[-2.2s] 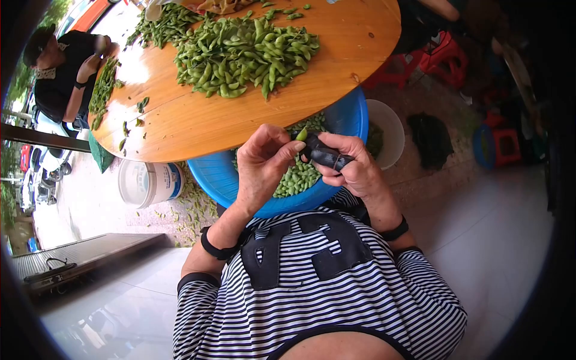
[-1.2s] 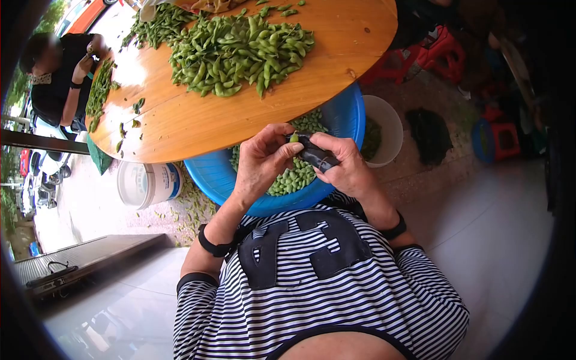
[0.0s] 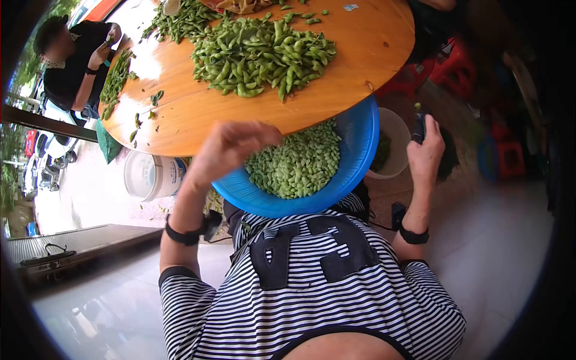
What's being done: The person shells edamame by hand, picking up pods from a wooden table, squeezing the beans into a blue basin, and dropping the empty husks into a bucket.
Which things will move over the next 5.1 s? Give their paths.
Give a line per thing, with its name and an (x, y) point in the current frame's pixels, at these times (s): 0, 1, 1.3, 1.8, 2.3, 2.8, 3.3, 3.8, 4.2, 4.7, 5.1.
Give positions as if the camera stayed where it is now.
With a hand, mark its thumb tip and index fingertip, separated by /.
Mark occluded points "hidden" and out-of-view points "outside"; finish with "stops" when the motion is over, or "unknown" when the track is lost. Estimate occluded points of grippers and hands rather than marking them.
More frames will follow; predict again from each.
green edamame pod: hidden (182, 56) (215, 91) (287, 123) (317, 138) (318, 143) (319, 150) (314, 145) stops
left hand: (261, 145)/(276, 137) (187, 62)/(186, 64) (216, 94)/(217, 91) (291, 128)/(292, 124) (315, 148)/(311, 142) (318, 152)/(313, 147) (318, 162)/(312, 158) (322, 154)/(313, 155) (312, 140)/(319, 149) (304, 138)/(316, 140) (306, 148)/(318, 136)
right hand: (421, 136)/(423, 115) (409, 140)/(411, 122) (400, 135)/(402, 120) (351, 151)/(342, 137) (346, 168)/(328, 153) (346, 171)/(332, 151) (343, 166)/(331, 149) (339, 166)/(323, 150) (337, 165)/(331, 145) (329, 168)/(325, 141) (335, 159)/(332, 139)

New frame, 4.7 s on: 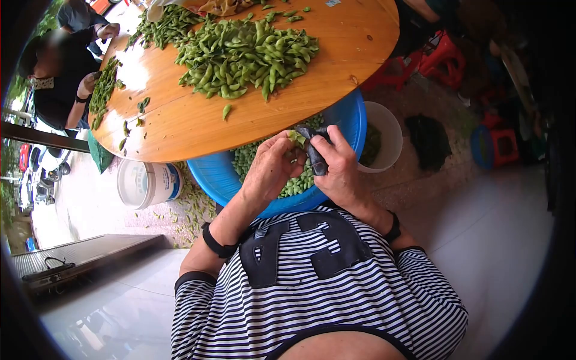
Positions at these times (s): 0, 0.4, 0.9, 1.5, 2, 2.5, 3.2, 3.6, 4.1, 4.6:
small green edamame pod: (226, 112) (226, 112) (225, 114) (298, 138) (299, 136) (296, 145) (338, 142) hidden hidden hidden
left hand: (289, 136)/(301, 138) (292, 146)/(304, 133) (232, 120)/(228, 113) (293, 137)/(298, 141) (295, 137)/(294, 142) (292, 145)/(289, 155) (311, 141)/(315, 134) (261, 93)/(256, 85) (294, 137)/(296, 133) (299, 148)/(296, 144)
right hand: (316, 165)/(310, 138) (322, 155)/(318, 136) (410, 126)/(414, 112) (321, 162)/(307, 144) (321, 161)/(305, 150) (320, 162)/(312, 145) (345, 137)/(348, 128) (406, 122)/(410, 110) (324, 160)/(309, 139) (331, 159)/(308, 142)

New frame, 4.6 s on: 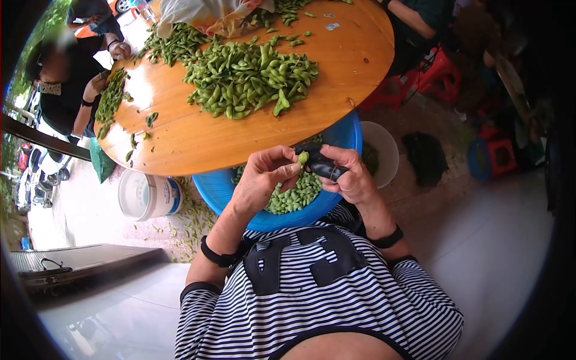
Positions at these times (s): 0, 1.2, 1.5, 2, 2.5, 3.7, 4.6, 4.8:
green edamame pod: (302, 157) (291, 158) (283, 155) (309, 146) hidden hidden hidden hidden
green edamame pod: hidden hidden hidden hidden hidden (297, 145) (295, 170) (297, 175)
left hand: (300, 166)/(297, 163) (286, 163)/(291, 171) (277, 156)/(291, 147) (291, 167)/(302, 151) (233, 110)/(226, 102) (286, 158)/(285, 154) (292, 160)/(288, 161) (293, 164)/(292, 168)
right hand: (329, 176)/(308, 161) (317, 176)/(304, 158) (309, 187)/(298, 161) (329, 156)/(324, 140) (393, 140)/(395, 128) (327, 168)/(306, 161) (317, 180)/(307, 170) (317, 187)/(307, 179)

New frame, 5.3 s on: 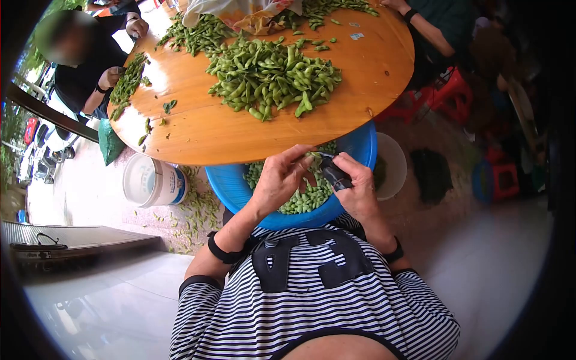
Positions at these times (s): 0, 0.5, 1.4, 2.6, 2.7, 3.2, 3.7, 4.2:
green edamame pod: (314, 160) (305, 151) (405, 140) hidden hidden hidden hidden hidden
green edamame pod: hidden hidden hidden (313, 154) (314, 155) (320, 160) (316, 161) (306, 164)
left hand: (310, 160)/(316, 152) (304, 157)/(318, 149) (272, 142)/(279, 134) (307, 161)/(304, 159) (307, 162)/(303, 161) (313, 162)/(310, 161) (310, 158)/(320, 163) (312, 166)/(315, 157)
right hand: (335, 180)/(328, 165) (325, 174)/(322, 157) (420, 160)/(424, 146) (334, 175)/(318, 166) (335, 174)/(318, 166) (341, 177)/(325, 167) (335, 180)/(329, 163) (323, 190)/(318, 167)

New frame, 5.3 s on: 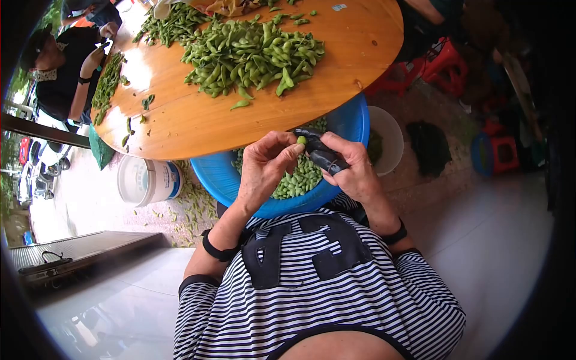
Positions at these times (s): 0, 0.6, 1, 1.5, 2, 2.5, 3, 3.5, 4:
green edamame pod: (301, 141) (305, 153) (322, 145) (324, 151) hidden hidden hidden hidden hidden
slender green edamame pod: (240, 104) (240, 104) (240, 104) (240, 104) (270, 119) (302, 136) (300, 142) (356, 133) (402, 128)
left hand: (300, 148)/(297, 148) (299, 151)/(298, 155) (294, 158)/(288, 155) (313, 162)/(318, 158) (239, 104)/(239, 95) (300, 135)/(301, 142) (292, 137)/(293, 144) (287, 157)/(282, 156) (234, 90)/(240, 84)
right hand: (325, 166)/(313, 151) (334, 163)/(315, 151) (334, 154)/(326, 141) (321, 157)/(325, 141) (397, 130)/(398, 115) (322, 168)/(310, 150) (332, 166)/(313, 148) (341, 148)/(340, 136) (414, 122)/(418, 113)

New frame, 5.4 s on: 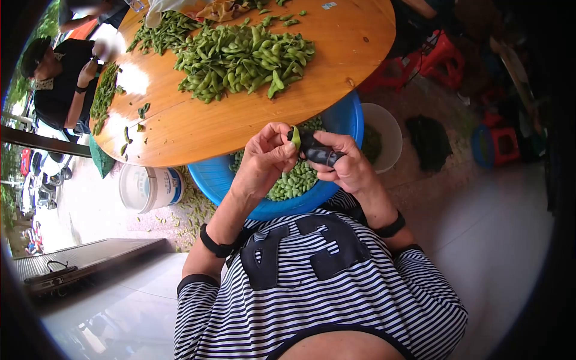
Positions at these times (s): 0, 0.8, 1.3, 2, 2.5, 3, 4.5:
plump green edamame pod: (275, 85) (275, 85) (274, 85) (287, 129) (294, 139) (294, 142) hidden
left hand: (294, 141)/(288, 133) (291, 149)/(307, 131) (273, 93)/(274, 83) (281, 131)/(288, 136) (283, 137)/(288, 140) (291, 142)/(284, 136) (285, 135)/(291, 130)
right hand: (328, 161)/(306, 150) (316, 163)/(308, 145) (406, 129)/(409, 114) (315, 157)/(298, 132) (324, 152)/(304, 137) (313, 155)/(307, 141) (314, 149)/(301, 136)

